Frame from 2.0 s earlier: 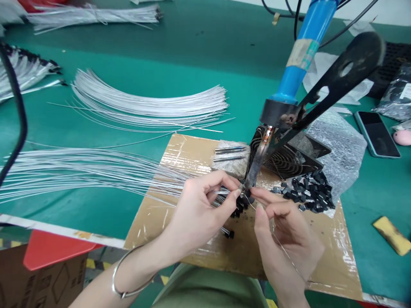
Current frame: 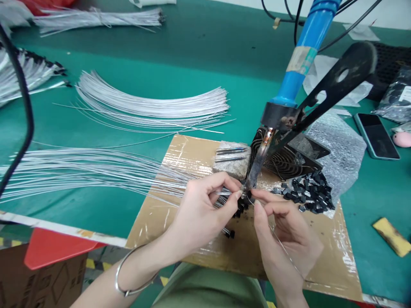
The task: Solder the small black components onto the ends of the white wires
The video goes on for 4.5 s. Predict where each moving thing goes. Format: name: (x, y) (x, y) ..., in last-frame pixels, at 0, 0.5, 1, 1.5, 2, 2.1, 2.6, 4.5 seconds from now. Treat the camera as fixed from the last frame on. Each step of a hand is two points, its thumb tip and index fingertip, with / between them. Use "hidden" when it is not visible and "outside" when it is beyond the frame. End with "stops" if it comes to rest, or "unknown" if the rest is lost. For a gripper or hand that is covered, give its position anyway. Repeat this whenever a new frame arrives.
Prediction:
thin solder wire: (279, 242) (280, 243) (277, 243) (276, 244) (276, 244) (276, 244) (275, 244) (335, 254)
pair of white wires: (137, 175) (136, 175) (137, 176) (136, 176) (137, 176) (136, 176) (136, 177) (122, 168)
small black component: (245, 193) (245, 194) (245, 194) (246, 195) (245, 196) (245, 196) (246, 196) (235, 194)
left hand: (239, 192)/(241, 198) (237, 193)/(240, 200) (238, 193)/(240, 199) (237, 193)/(240, 201) (237, 193)/(241, 202) (237, 194)/(240, 202) (238, 193)/(241, 202) (219, 189)/(227, 188)
right hand: (256, 204)/(256, 217) (255, 206)/(256, 218) (255, 205)/(254, 215) (253, 205)/(253, 214) (254, 204)/(253, 213) (254, 204)/(253, 213) (254, 205)/(253, 213) (318, 216)/(318, 223)

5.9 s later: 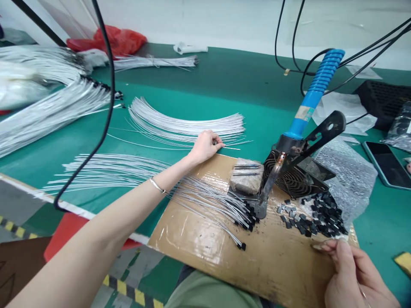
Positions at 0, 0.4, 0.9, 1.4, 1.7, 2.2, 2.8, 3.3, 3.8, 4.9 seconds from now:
thin solder wire: (361, 289) (359, 288) (349, 265) (285, 264) (283, 261) (283, 262) (284, 263) (289, 262) (289, 260) (291, 259)
pair of white wires: (168, 145) (168, 140) (178, 147) (174, 184) (173, 188) (172, 186) (173, 188) (173, 190) (173, 190) (172, 194)
left hand: (226, 143)/(221, 146) (223, 136)/(214, 138) (212, 152)/(207, 155) (219, 217)/(209, 219) (223, 218)/(215, 220) (238, 227)/(234, 234) (255, 230)/(247, 240) (255, 229)/(247, 237) (251, 226)/(247, 236) (245, 223)/(249, 235)
right hand: (336, 236)/(327, 245) (334, 236)/(326, 243) (362, 250)/(334, 248) (254, 230)/(254, 244) (251, 230)/(253, 246) (253, 231)/(254, 251) (259, 232)/(253, 246) (268, 230)/(255, 228) (259, 230)/(252, 231) (262, 228)/(253, 230)

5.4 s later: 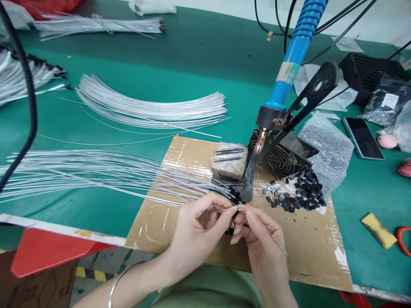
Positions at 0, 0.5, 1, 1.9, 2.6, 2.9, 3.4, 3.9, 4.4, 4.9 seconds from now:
thin solder wire: (274, 239) (273, 240) (277, 237) (309, 251) (303, 253) (298, 253) (289, 257) (290, 239) (282, 238) (281, 238)
pair of white wires: (136, 193) (136, 194) (135, 193) (136, 193) (140, 192) (139, 191) (139, 191) (144, 189) (147, 188) (148, 187)
small black component: hidden hidden hidden (274, 204) (268, 207) (266, 208) (269, 201) (257, 210) (246, 207) (246, 208)
left hand: (232, 208)/(232, 218) (233, 209)/(233, 221) (233, 211)/(234, 221) (231, 205)/(235, 209) (232, 205)/(234, 213) (234, 205)/(237, 213) (234, 203)/(235, 211) (236, 204)/(238, 211) (240, 205)/(240, 212) (240, 206)/(241, 214)
right hand: (247, 212)/(237, 209) (243, 214)/(237, 216) (244, 214)/(238, 218) (277, 205)/(279, 205) (277, 211)/(274, 209) (269, 209)/(269, 208) (271, 205)/(268, 206) (258, 202)/(255, 205) (249, 203)/(245, 203) (249, 204)/(245, 205)

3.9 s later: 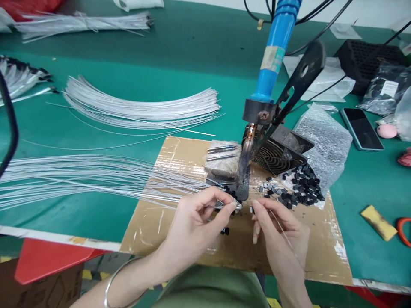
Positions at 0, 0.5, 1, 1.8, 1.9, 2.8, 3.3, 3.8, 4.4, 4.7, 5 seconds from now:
thin solder wire: (286, 238) (277, 237) (276, 238) (271, 232) (268, 230) (268, 235) (267, 235) (267, 235) (267, 235) (265, 235) (261, 236)
pair of white wires: (131, 193) (133, 193) (134, 192) (134, 187) (134, 186) (133, 181) (131, 181) (129, 182) stops
small black component: (252, 209) (241, 207) (240, 207) (239, 198) (238, 196) (236, 187) stops
left hand: (231, 204)/(233, 211) (234, 205)/(234, 212) (234, 206)/(235, 214) (233, 197)/(233, 205) (233, 196)/(232, 203) (229, 187)/(231, 196) stops
right hand: (253, 200)/(250, 204) (243, 202)/(239, 202) (244, 203)/(239, 205) (267, 207)/(260, 198) (266, 207)/(260, 217) (249, 203)/(249, 215) (248, 203)/(248, 215) (249, 203)/(248, 214) (246, 202)/(246, 213) (247, 202)/(247, 213) (244, 206)/(244, 214)

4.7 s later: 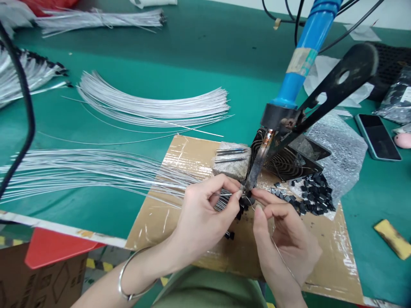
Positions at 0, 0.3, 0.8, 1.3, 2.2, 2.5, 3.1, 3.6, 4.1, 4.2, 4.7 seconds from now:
right hand: (256, 209)/(256, 220) (252, 212)/(253, 221) (252, 211)/(253, 219) (251, 211)/(252, 218) (251, 210)/(251, 215) (252, 211)/(251, 217) (251, 209)/(251, 214) (252, 208)/(251, 214) (251, 206)/(251, 210) stops

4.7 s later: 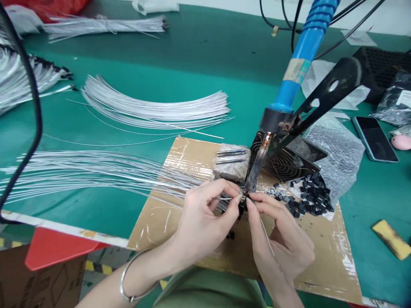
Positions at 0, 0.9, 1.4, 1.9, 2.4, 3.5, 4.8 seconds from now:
thin solder wire: (268, 241) (349, 239) (328, 225) (332, 230) hidden (269, 255) (274, 246)
pair of white wires: (139, 180) (126, 169) hidden hidden hidden hidden hidden
small black component: (244, 198) (233, 193) hidden hidden hidden hidden hidden
pair of white wires: hidden hidden (135, 130) (134, 132) (142, 183) (145, 184) (145, 193)
left hand: (235, 194)/(240, 204) (214, 183)/(222, 188) (199, 129)/(198, 131) (179, 120)/(176, 125) (193, 204)/(184, 218) (205, 213)/(195, 227) (239, 216)/(235, 227)
right hand: (250, 206)/(249, 207) (370, 232)/(329, 217) (346, 218)/(319, 216) (356, 229)/(318, 220) (255, 250)/(253, 216) (239, 223)/(238, 243) (246, 220)/(239, 221)

